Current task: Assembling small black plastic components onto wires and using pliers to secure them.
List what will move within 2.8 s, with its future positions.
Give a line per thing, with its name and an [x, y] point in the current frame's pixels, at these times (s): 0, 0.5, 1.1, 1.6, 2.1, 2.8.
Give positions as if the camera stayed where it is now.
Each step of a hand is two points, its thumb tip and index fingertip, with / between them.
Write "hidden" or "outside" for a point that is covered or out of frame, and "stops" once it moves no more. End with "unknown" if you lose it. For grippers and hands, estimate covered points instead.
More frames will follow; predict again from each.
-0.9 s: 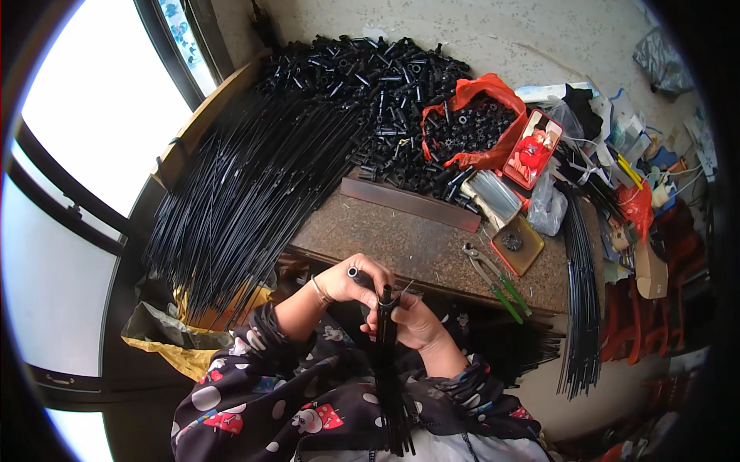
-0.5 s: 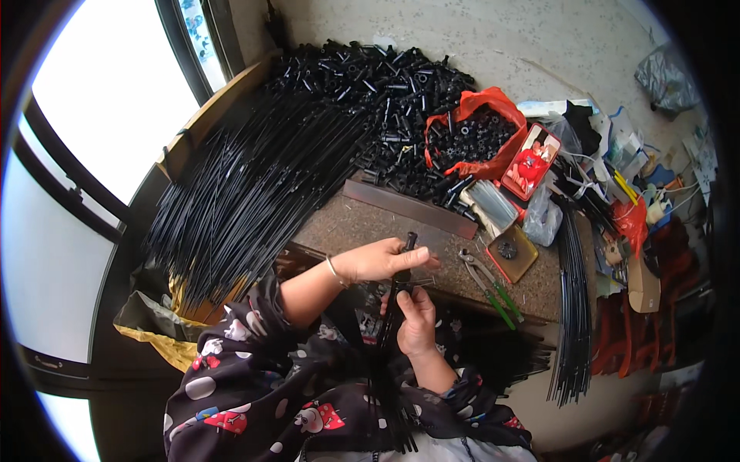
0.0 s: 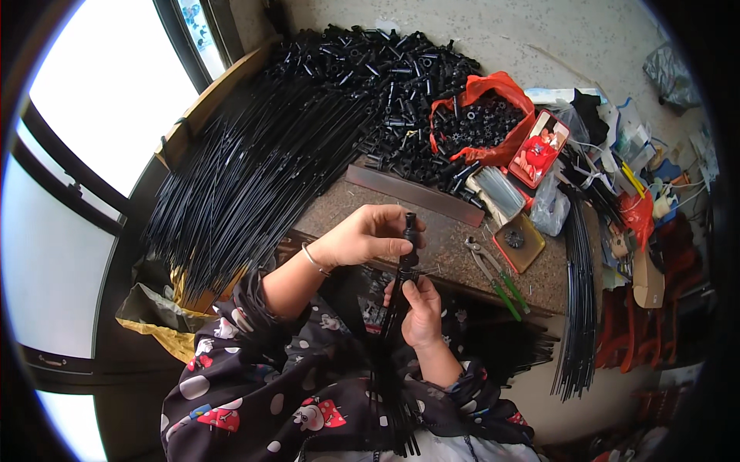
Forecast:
bundle of black umbrella ribs: [390, 335] [386, 334] [389, 334] [383, 344] [372, 353] [389, 352]
black plastic runner tube: [410, 234] [411, 239] [409, 255] [432, 263] [433, 309] [419, 310]
left hand: [413, 247]/[421, 236] [408, 254]/[412, 248] [409, 277]/[416, 261] [411, 299]/[420, 280] [401, 328]/[407, 318] [408, 296]/[418, 288]
right hand: [409, 282]/[403, 283] [408, 279]/[402, 280] [410, 290]/[404, 285] [422, 294]/[414, 282] [412, 333]/[398, 314] [412, 329]/[412, 313]

